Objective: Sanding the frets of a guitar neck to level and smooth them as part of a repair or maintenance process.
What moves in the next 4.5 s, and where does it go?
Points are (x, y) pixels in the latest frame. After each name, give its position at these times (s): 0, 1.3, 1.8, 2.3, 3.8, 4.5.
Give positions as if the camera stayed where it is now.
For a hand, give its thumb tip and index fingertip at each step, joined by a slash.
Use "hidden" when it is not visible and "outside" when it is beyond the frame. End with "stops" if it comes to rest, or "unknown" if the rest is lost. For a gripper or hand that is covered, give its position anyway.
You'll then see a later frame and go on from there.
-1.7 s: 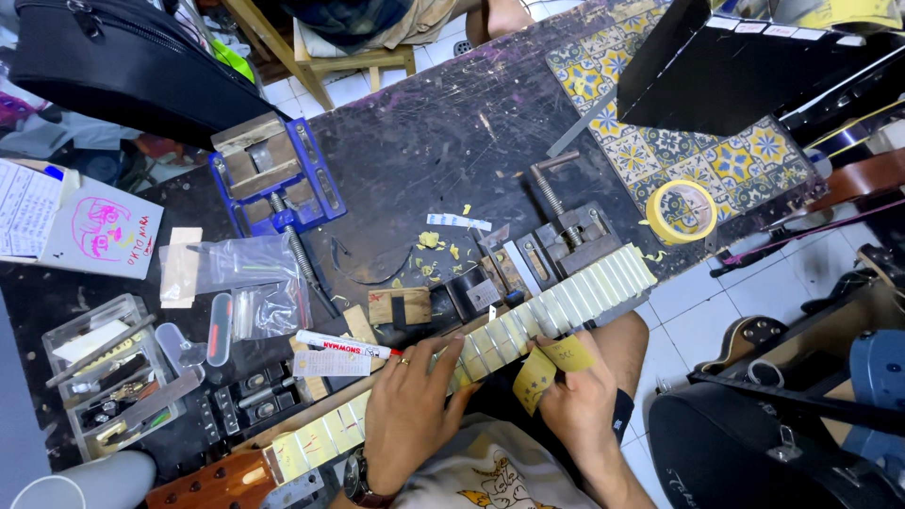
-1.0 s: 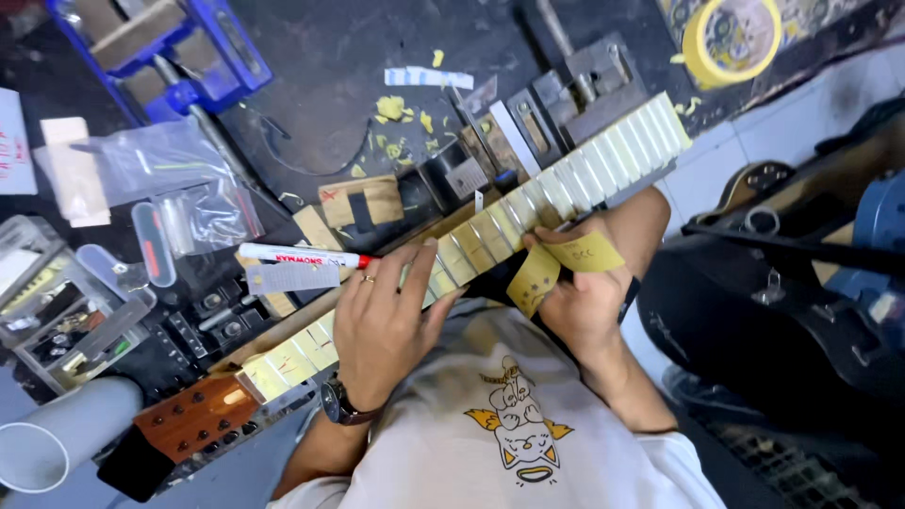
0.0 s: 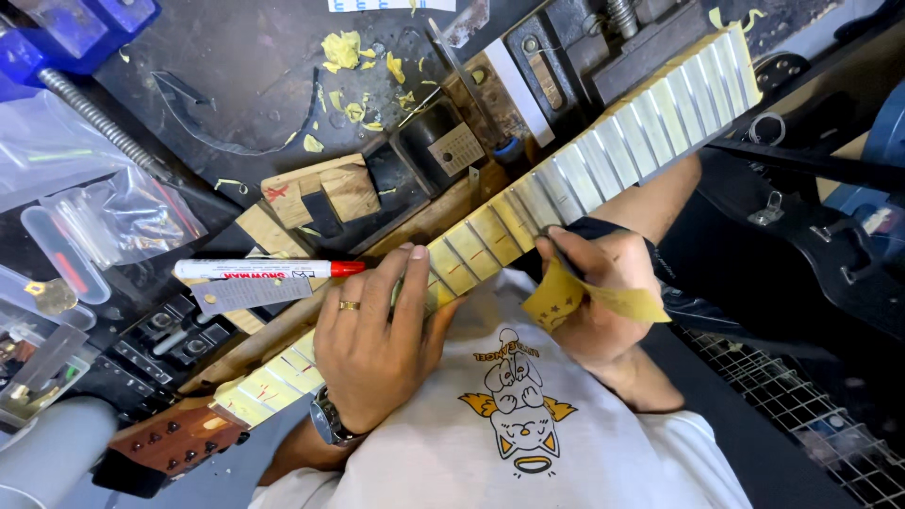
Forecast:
yellow-backed black sandpaper strip: (573, 287) (520, 190) (520, 199) (519, 205) (537, 247) (535, 235)
right hand: (528, 252)/(555, 224) (547, 200)/(553, 208) (512, 180)/(518, 162) (513, 185)/(521, 176) (533, 210)/(532, 197) (523, 205)/(529, 187)

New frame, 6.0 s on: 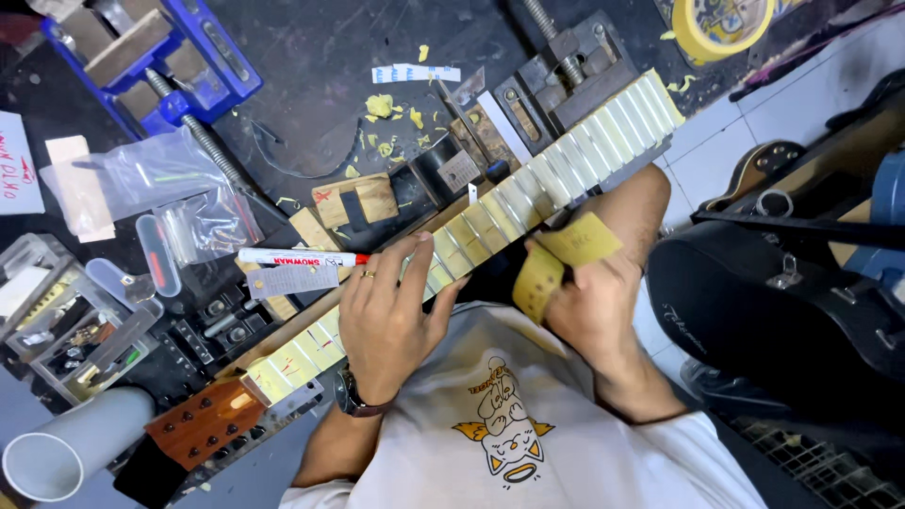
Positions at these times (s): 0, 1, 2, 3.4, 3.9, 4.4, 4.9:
yellow-backed black sandpaper strip: (554, 254) (558, 297) (540, 285) (539, 288) (546, 303) (554, 345) (553, 356)
left hand: (462, 273)/(429, 241) (456, 280)/(425, 240) (458, 278)/(426, 234) (456, 279)/(424, 238) (469, 293)/(440, 249) (495, 365)/(496, 332) (496, 365)/(497, 349)
right hand: (522, 247)/(538, 229) (517, 277)/(524, 267) (496, 276)/(501, 264) (495, 277)/(499, 266) (495, 286)/(499, 280) (507, 346)/(509, 324) (509, 362)/(508, 335)

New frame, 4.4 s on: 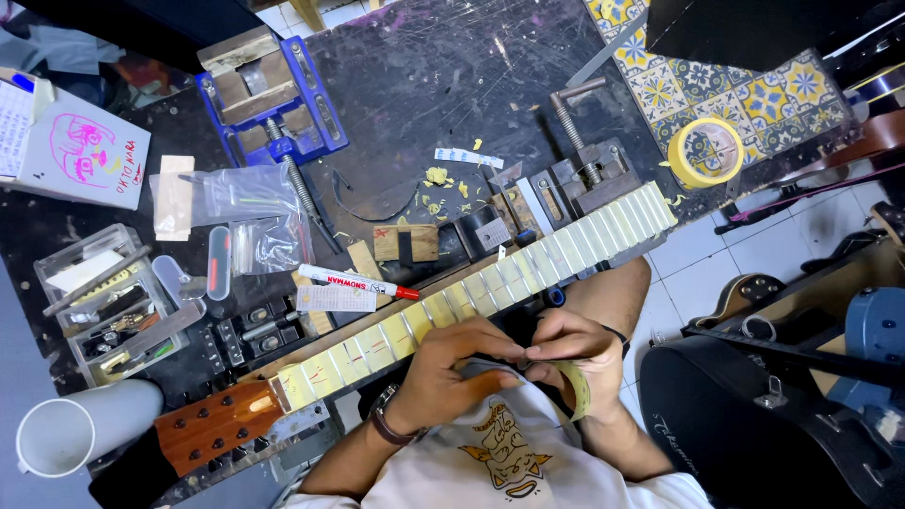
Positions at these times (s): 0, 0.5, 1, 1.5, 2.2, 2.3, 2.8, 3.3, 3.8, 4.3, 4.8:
yellow-backed black sandpaper strip: (568, 373) (568, 381) (559, 385) (547, 356) (544, 340) (547, 341) (556, 346) (551, 348) (558, 335) (550, 312) (562, 335)
left hand: (518, 380)/(521, 355) (519, 380)/(520, 369) (523, 379)/(517, 366) (506, 351)/(502, 338) (525, 366)/(531, 355) (529, 367)/(532, 356) (539, 374)/(539, 364) (539, 381)/(538, 365) (539, 364)/(546, 345) (540, 316)/(535, 306) (544, 344)/(544, 333)
right hand: (526, 374)/(529, 355) (529, 382)/(528, 363) (522, 390)/(526, 369) (528, 361)/(533, 343) (568, 402)/(542, 365) (569, 404)/(544, 366) (578, 412)/(554, 374) (569, 419)/(551, 373) (565, 419)/(556, 356) (609, 325)/(581, 325) (548, 347)/(540, 324)

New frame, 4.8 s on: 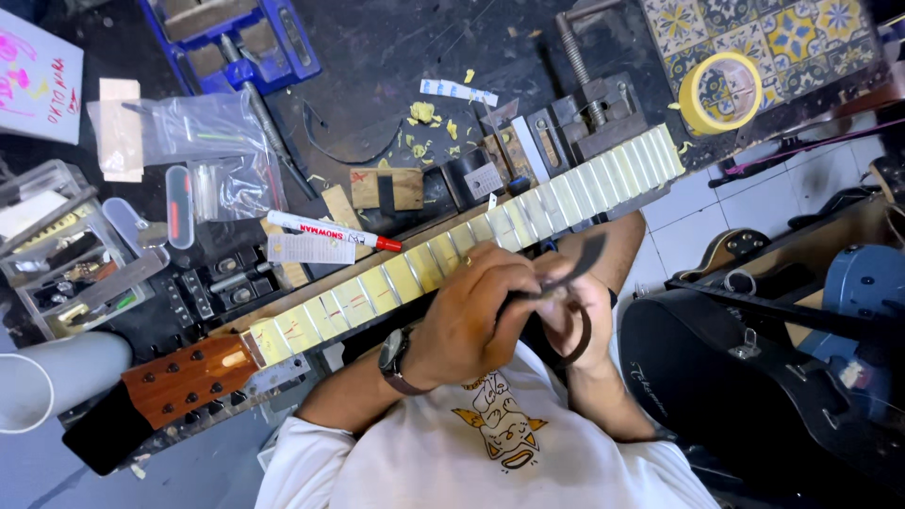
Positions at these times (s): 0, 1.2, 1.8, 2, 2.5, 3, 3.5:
yellow-backed black sandpaper strip: (557, 287) (582, 347) (584, 360) (589, 332) (550, 282) (514, 227) (529, 262)
left hand: (540, 296)/(539, 284) (553, 324)/(546, 323) (550, 345)/(549, 349) (502, 312)/(498, 307) (487, 256)/(457, 222) (472, 253)/(455, 224) (474, 252)/(456, 227)
right hand: (541, 298)/(533, 274) (560, 342)/(545, 319) (530, 351)/(542, 333) (538, 321)/(545, 309) (525, 252)/(539, 249) (496, 204)/(510, 194) (514, 235)/(531, 225)

